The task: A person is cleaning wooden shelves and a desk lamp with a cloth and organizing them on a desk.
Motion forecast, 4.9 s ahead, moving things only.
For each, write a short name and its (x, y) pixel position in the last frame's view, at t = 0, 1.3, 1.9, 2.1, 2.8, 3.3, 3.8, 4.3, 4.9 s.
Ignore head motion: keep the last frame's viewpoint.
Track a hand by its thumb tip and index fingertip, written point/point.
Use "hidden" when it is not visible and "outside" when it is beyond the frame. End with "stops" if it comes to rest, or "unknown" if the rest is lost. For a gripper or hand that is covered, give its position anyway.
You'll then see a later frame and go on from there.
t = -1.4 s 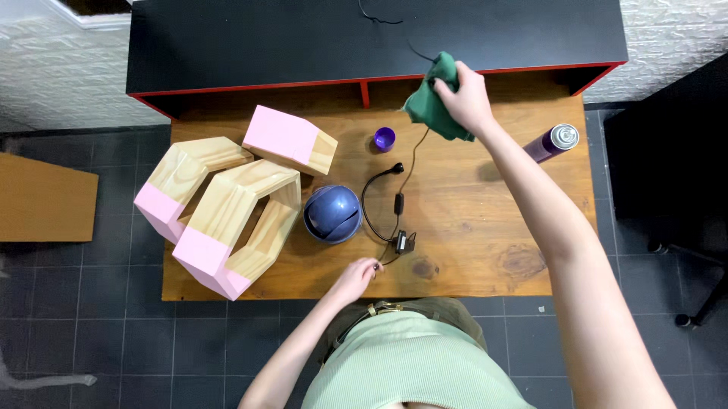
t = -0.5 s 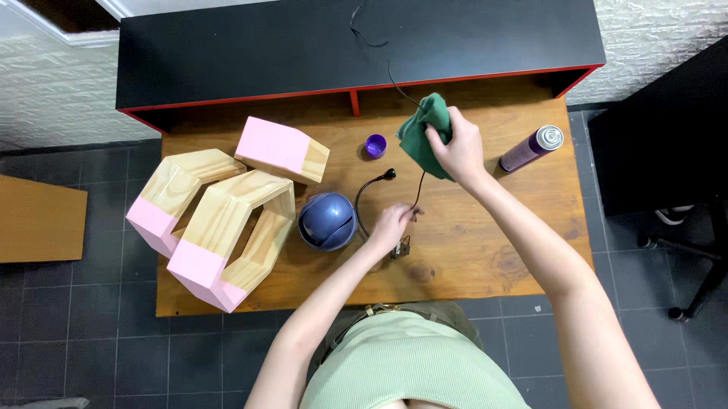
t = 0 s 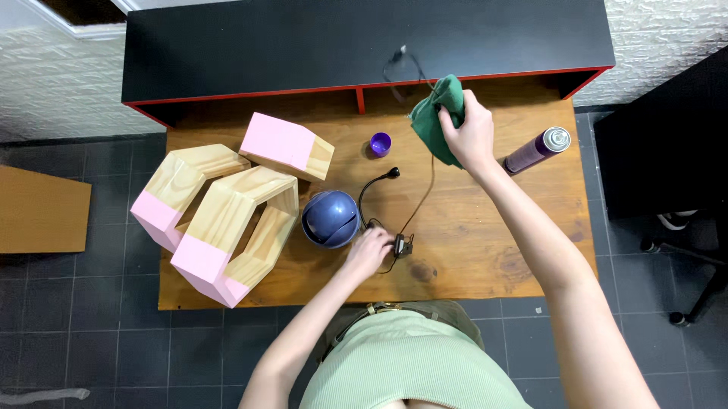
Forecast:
green cloth: (436, 120) (446, 126) (444, 131) (460, 119) (442, 118) (451, 116) (447, 134) (495, 175) (493, 214)
left hand: (390, 247)/(394, 242) (396, 231)/(399, 227) (429, 195)/(434, 198) (417, 216)/(419, 219) (434, 198)/(426, 173) (430, 205)/(428, 217) (424, 187)/(428, 184) (398, 177)/(404, 177) (411, 175)/(420, 179)
right hand: (443, 111)/(453, 106) (453, 112)/(463, 107) (448, 117)/(458, 113) (467, 106)/(475, 104) (448, 110)/(456, 104) (458, 109)/(467, 97) (454, 126)/(462, 121) (503, 166)/(508, 162) (509, 205)/(517, 204)

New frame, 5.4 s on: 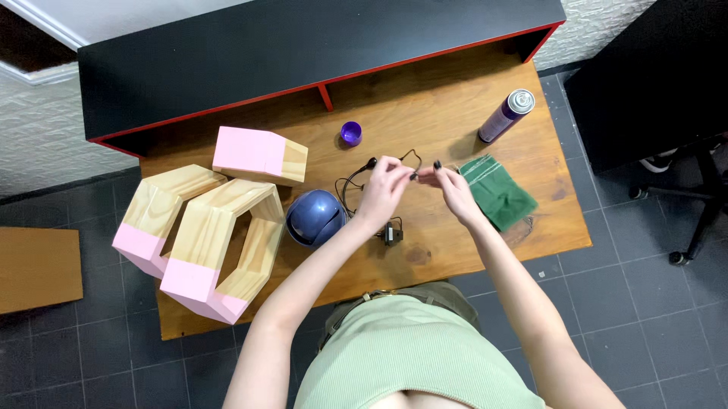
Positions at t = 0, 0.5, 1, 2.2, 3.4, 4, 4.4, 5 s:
left hand: (409, 175)/(412, 173) (387, 163)/(376, 140) (380, 140)/(394, 130) (377, 145)/(382, 131) (350, 141)/(360, 138) (378, 157)/(401, 183) (370, 137)/(374, 106) (373, 189)/(401, 235)
right hand: (435, 163)/(417, 172) (411, 156)/(415, 176) (382, 140)/(378, 147) (361, 188)/(359, 184) (368, 198)/(370, 200) (377, 157)/(373, 155) (370, 186)/(364, 204) (394, 154)/(386, 153)

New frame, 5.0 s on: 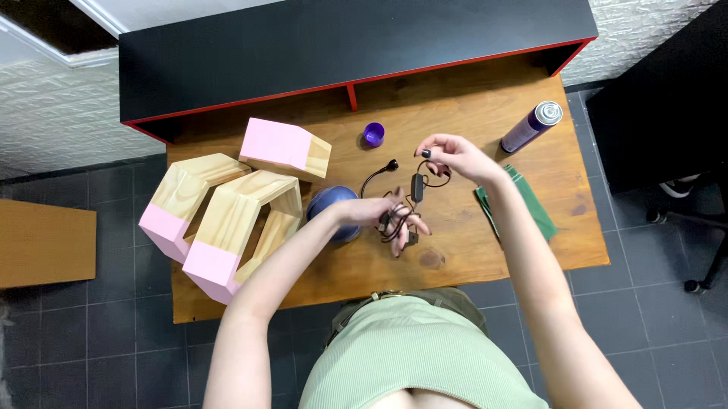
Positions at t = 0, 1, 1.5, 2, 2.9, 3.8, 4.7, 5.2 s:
black gooseneck clip lamp with cord: (406, 219) (402, 227) (402, 214) (405, 212) (414, 218) (418, 223) (416, 223) (421, 216)
left hand: (404, 186)/(427, 234) (414, 194)/(394, 229) (397, 152)/(404, 145) (424, 195)/(415, 188) (430, 208)/(429, 207) (422, 197)/(421, 192) (411, 203)/(413, 195) (417, 203)/(419, 195)
right hand: (425, 154)/(417, 153) (424, 178)/(419, 182) (399, 179)/(397, 194) (416, 212)/(414, 203) (426, 205)/(419, 188) (427, 200)/(426, 194) (414, 231)/(430, 218) (430, 226)/(428, 206)

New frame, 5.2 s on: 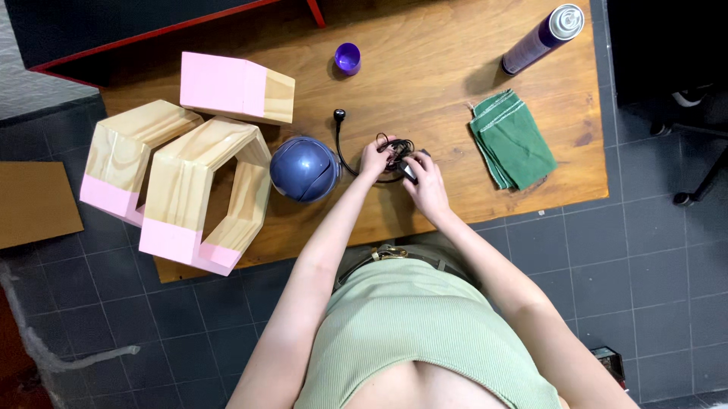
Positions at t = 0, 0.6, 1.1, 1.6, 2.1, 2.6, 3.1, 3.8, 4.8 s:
purple spray can: (541, 40) (541, 40) (541, 40) (541, 40) (531, 44) (478, 95) (437, 141) outside (456, 94)
left hand: (395, 147)/(397, 137) (412, 142)/(410, 133) (410, 140)/(410, 130) (397, 147)/(391, 135) (388, 174)/(386, 159) (418, 167)/(404, 129) (434, 209)/(434, 165) (338, 199)/(333, 177) (326, 198)/(321, 178)
right hand: (406, 181)/(403, 158) (412, 171)/(408, 150) (417, 167)/(415, 144) (419, 176)/(434, 138) (513, 40)/(597, 5) (492, 87)/(538, 10) (450, 120)/(481, 54) outside (435, 77)/(475, 1)

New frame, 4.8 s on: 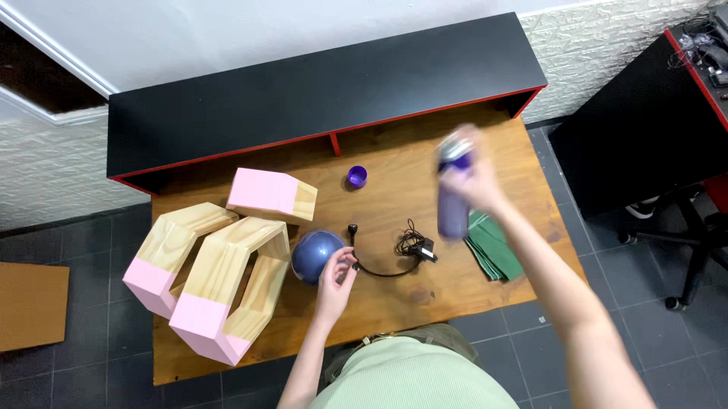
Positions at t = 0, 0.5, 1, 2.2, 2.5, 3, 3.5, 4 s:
purple spray can: (454, 189) (448, 212) (450, 211) (514, 113) (480, 80) (397, 94) (448, 74) (455, 97)
left hand: (354, 267)/(351, 251) (348, 267)/(344, 251) (346, 268)/(340, 252) (332, 275)/(326, 261) (335, 274)/(332, 261) (330, 268)/(330, 255) (337, 263)/(336, 251) (344, 261)/(343, 246)
right hand: (440, 173)/(462, 128) (445, 192)/(480, 159) (435, 193)/(462, 156) (500, 88)/(509, 50) (471, 48)/(491, 13) (380, 96)/(365, 69) (434, 51)/(443, 20) (427, 108)/(408, 82)

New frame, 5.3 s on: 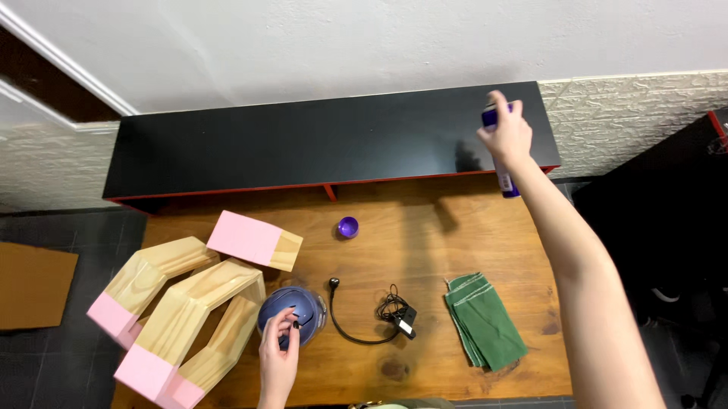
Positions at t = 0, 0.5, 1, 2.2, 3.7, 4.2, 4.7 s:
purple spray can: (500, 150) (376, 161) (382, 158) (283, 140) (147, 190) (190, 151) (133, 172)
left hand: (292, 329)/(294, 312) (256, 340)/(257, 323) (231, 346)/(232, 328) (180, 341)/(179, 313) (158, 348)/(152, 317) (156, 348)/(151, 318) (172, 345)/(167, 314)
right hand: (484, 130)/(490, 98) (354, 147)/(350, 113) (363, 146)/(359, 113) (264, 119)/(259, 86) (122, 190)/(95, 162) (168, 129)/(164, 99) (133, 182)/(100, 158)

